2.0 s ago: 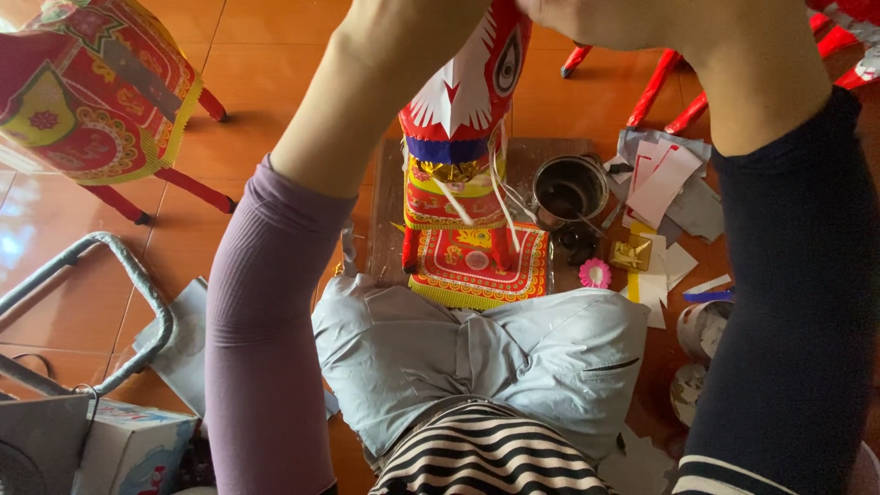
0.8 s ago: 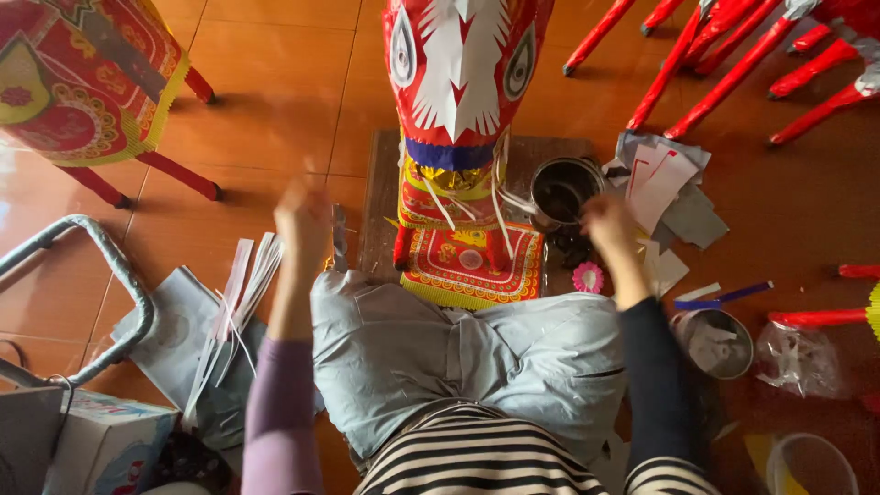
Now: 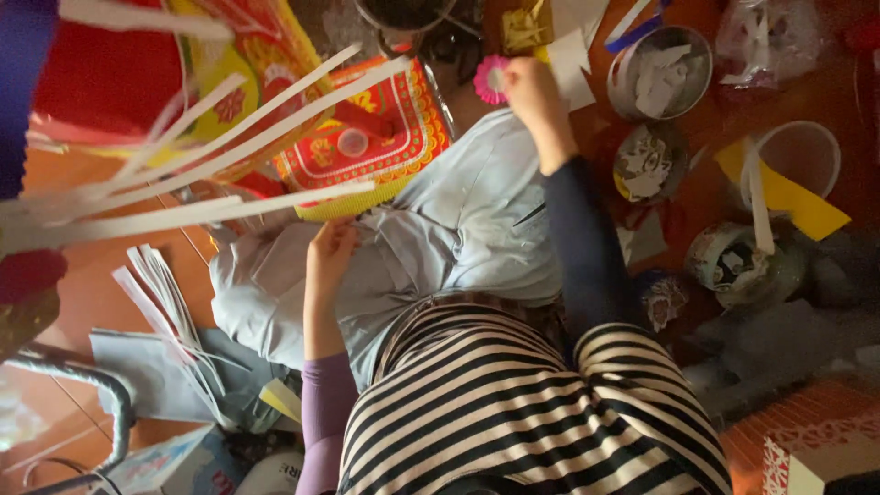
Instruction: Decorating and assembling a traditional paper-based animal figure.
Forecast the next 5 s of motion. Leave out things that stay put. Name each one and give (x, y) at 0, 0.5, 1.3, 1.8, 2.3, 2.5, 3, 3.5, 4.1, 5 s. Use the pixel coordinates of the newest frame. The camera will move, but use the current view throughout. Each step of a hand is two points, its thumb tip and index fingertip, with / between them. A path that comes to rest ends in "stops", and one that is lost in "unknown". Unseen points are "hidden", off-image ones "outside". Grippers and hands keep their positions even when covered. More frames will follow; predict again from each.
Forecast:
pink paper flower: (492, 80) (455, 129) (388, 217) (381, 225) (359, 234) (388, 223) (385, 217) (381, 217) (364, 232) (387, 247)
pink paper flower: hidden hidden hidden hidden (402, 190) (407, 191) (420, 194) (595, 125) (594, 137) (594, 137)
thin glue stick: (471, 16) (471, 16) (471, 16) (471, 16) (471, 16) (471, 16) (471, 16) (471, 16) (444, 11) (395, 2)
left hand: (353, 229)/(354, 216) (359, 219)/(360, 202) (383, 215)/(396, 206) (382, 224)/(387, 211) (360, 227)/(364, 206) (383, 225)/(387, 210) (380, 207)/(389, 194) (373, 215)/(368, 194) (349, 229)/(351, 221) (375, 241)/(386, 234)
right hand: (506, 72)/(507, 79) (496, 52)/(498, 57) (399, 221)/(392, 217) (391, 236)/(403, 228) (403, 196)/(404, 190) (395, 214)/(391, 209) (431, 192)/(418, 181) (608, 114)/(612, 99) outside (438, 67)/(426, 67)

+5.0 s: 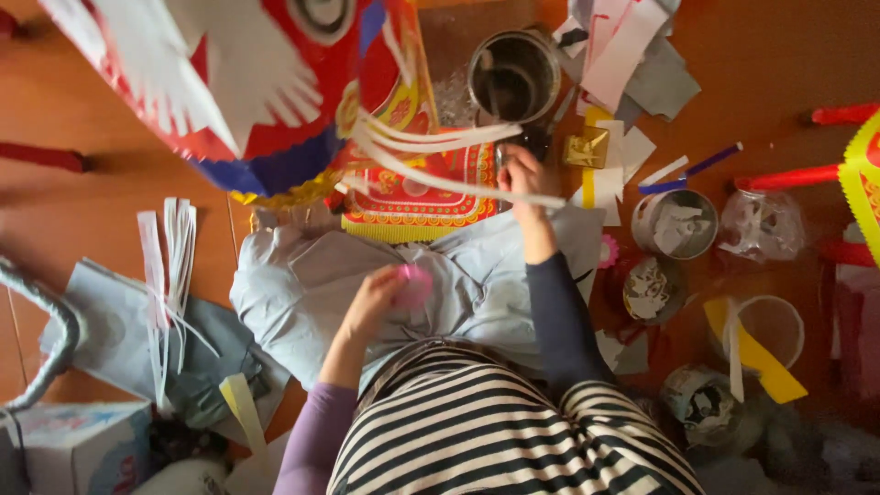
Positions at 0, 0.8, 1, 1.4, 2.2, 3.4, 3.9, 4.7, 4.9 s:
pink paper flower: (410, 286) (355, 274) (355, 276) (358, 282) (377, 221) (365, 229) (383, 229) (451, 296) (448, 319)
thin glue stick: (494, 99) outside outside outside (425, 253) (410, 255) (489, 157) (479, 318) (479, 318)
left hand: (402, 277)/(412, 275) (334, 271)/(345, 262) (338, 272)/(349, 266) (340, 278)/(351, 271) (352, 228)/(363, 216) (341, 230)/(358, 222) (354, 229)/(372, 218) (412, 272)/(444, 298) (403, 287)/(451, 299)
right hand: (510, 156)/(500, 153) (458, 14)/outside (454, 20)/(453, 8) (455, 29)/(455, 18) (481, 276)/(470, 263) (466, 287)/(453, 271) (525, 198)/(524, 182) (471, 302)/(442, 309) (460, 338)/(438, 337)

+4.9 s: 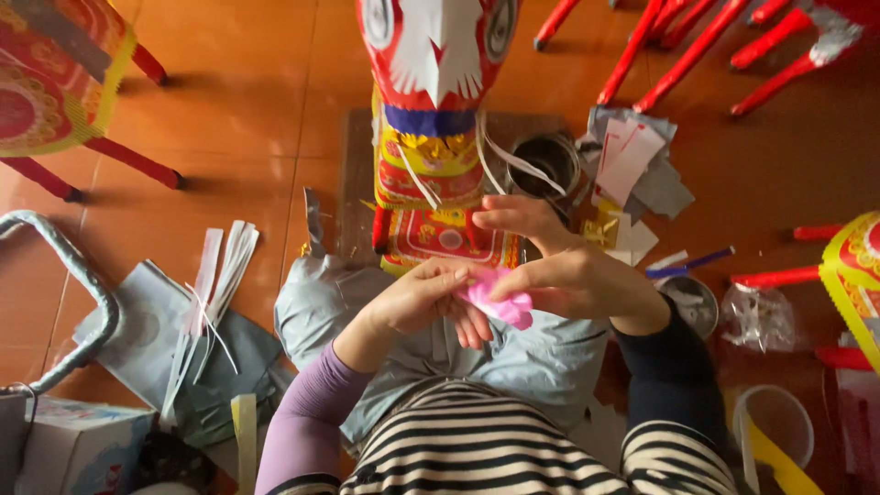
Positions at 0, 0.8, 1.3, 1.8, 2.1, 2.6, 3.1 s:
pink paper flower: (498, 296) (469, 103) (471, 74) (476, 75) (484, 86) (490, 85) (489, 80)
left hand: (460, 268)/(496, 289) (474, 133)/outside (466, 93)/(445, 25) (474, 110)/(440, 86) (466, 93)/(441, 49) (460, 84)/(426, 65) (477, 111)/(465, 26)
right hand: (510, 308)/(496, 296) (470, 111)/(486, 87) (469, 113)/(499, 16) (501, 81)/(525, 74) (513, 91)/(534, 69) (520, 110)/(529, 54) (501, 94)/(525, 83)

